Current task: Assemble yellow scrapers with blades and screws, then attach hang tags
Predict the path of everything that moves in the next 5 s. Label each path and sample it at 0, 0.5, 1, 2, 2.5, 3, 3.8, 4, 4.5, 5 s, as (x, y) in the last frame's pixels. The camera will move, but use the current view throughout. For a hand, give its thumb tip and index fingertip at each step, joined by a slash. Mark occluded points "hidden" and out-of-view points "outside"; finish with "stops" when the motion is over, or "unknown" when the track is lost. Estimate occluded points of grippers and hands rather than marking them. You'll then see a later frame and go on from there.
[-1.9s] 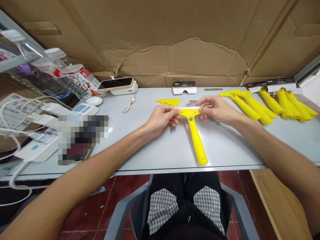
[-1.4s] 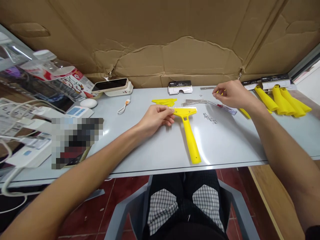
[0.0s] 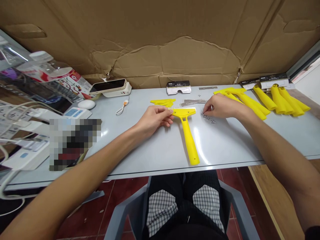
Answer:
yellow scraper with blade: (187, 133) (190, 135) (192, 139) (190, 138) (189, 136) (188, 136) (186, 134) (182, 130) (176, 128) (176, 128)
left hand: (174, 111)/(174, 116) (176, 113)/(175, 119) (181, 115)/(179, 122) (177, 114)/(176, 120) (176, 112)/(175, 119) (175, 113)/(175, 119) (174, 109)/(174, 113) (176, 110)/(169, 103) (179, 121)/(176, 104) (183, 122)/(179, 105)
right hand: (207, 114)/(205, 117) (202, 109)/(203, 111) (182, 116)/(183, 119) (213, 103)/(209, 103) (205, 110)/(204, 113) (204, 113)/(205, 116) (185, 115)/(192, 116) (184, 111)/(191, 114) (182, 108)/(190, 111) (181, 109)/(189, 113)

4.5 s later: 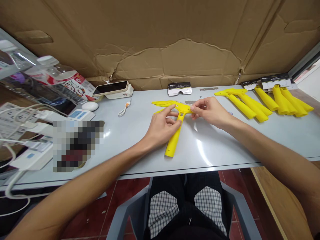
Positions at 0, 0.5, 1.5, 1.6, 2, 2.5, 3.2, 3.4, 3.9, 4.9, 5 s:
yellow scraper with blade: (177, 129) (177, 129) (177, 130) (175, 130) (174, 130) (172, 131) (167, 129) stops
left hand: (180, 122)/(177, 105) (185, 123)/(181, 106) (186, 128)/(181, 109) (184, 128)/(180, 110) (182, 129)/(179, 110) (181, 129)/(179, 110) (179, 127)/(178, 121) (178, 126)/(176, 119) (177, 127)/(175, 117) (177, 127)/(176, 120) (177, 127)/(176, 120)
right hand: (183, 109)/(191, 113) (182, 110)/(190, 114) (188, 110)/(189, 115) (187, 111)/(188, 115) (181, 111)/(189, 113) (186, 110)/(187, 115) (188, 97)/(194, 104) (186, 105)/(191, 109) (185, 107)/(189, 111) (184, 112)/(186, 114) (185, 112)/(186, 114)

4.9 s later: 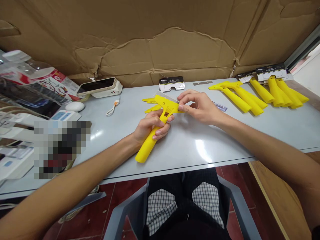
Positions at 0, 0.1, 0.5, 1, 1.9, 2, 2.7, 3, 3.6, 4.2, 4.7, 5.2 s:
yellow scraper with blade: (157, 128) (157, 128) (157, 128) (156, 129) (157, 129) (156, 129) (156, 128) (151, 122) (154, 128) (158, 131) stops
small metal screw: hidden hidden hidden hidden hidden hidden (192, 138) (189, 130) (183, 109) (181, 113) stops
left hand: (167, 125)/(167, 117) (167, 125)/(166, 117) (166, 125)/(166, 115) (166, 125)/(166, 116) (168, 126)/(166, 117) (167, 126)/(166, 117) (165, 124)/(163, 113) (158, 118)/(157, 107) (164, 125)/(163, 112) (168, 130)/(167, 122) stops
right hand: (175, 108)/(178, 110) (176, 108)/(178, 110) (178, 109)/(179, 111) (177, 110)/(179, 104) (176, 111)/(180, 104) (175, 110)/(180, 104) (196, 121)/(192, 116) (193, 141)/(186, 144) (180, 111)/(187, 110) (183, 112)/(185, 113) (185, 112)/(183, 113) (184, 112)/(182, 110)

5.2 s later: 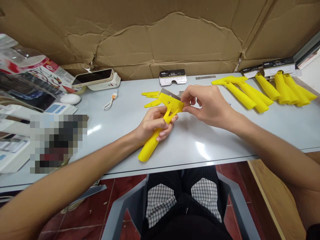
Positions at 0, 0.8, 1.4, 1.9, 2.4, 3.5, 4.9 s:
clear-handled screwdriver: (225, 103) (225, 103) (225, 103) (225, 103) hidden (198, 106) (195, 104)
left hand: (170, 128)/(169, 119) (173, 123)/(171, 118) (179, 117)/(171, 121) (179, 115)/(171, 124) (178, 115)/(169, 123) (171, 112)/(167, 120) (173, 113)/(169, 119)
right hand: (186, 108)/(184, 105) (177, 111)/(181, 109) (176, 113)/(180, 111) (177, 115)/(179, 113) (195, 101)/(202, 100) (197, 110)/(196, 110) (197, 109)/(187, 104)

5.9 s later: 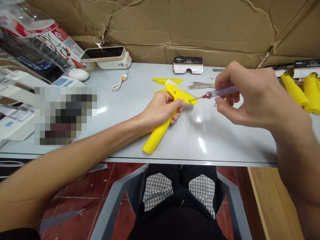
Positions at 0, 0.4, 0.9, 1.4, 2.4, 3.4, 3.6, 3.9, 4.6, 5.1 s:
right hand: (217, 97)/(211, 92) (212, 96)/(211, 98) (215, 92)/(213, 92) (216, 96)/(215, 91) (220, 100)/(212, 92) (215, 97)/(214, 93) (219, 97)/(214, 92) (215, 95)/(222, 98) (218, 103)/(210, 92) (214, 100)/(209, 95)

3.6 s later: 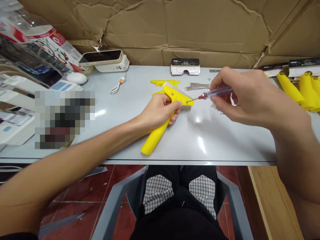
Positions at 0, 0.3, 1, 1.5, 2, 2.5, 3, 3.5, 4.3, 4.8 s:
clear-handled screwdriver: (210, 94) (211, 96) (211, 95) (210, 96) (210, 97) (210, 98) (209, 97) (210, 100) (224, 94) (230, 92)
left hand: (182, 106)/(177, 111) (182, 106)/(178, 111) (183, 106)/(178, 112) (182, 106)/(178, 113) (182, 106)/(178, 114) (184, 107)/(177, 114) (182, 107)/(177, 115) (181, 104)/(178, 112) (181, 100)/(177, 109) (181, 101)/(179, 109)
right hand: (215, 98)/(210, 93) (211, 96)/(219, 98) (214, 103)/(206, 93) (210, 100)/(206, 95) (210, 98)/(208, 97) (209, 99)/(207, 98) (210, 97)/(209, 100) (208, 105)/(208, 105) unknown

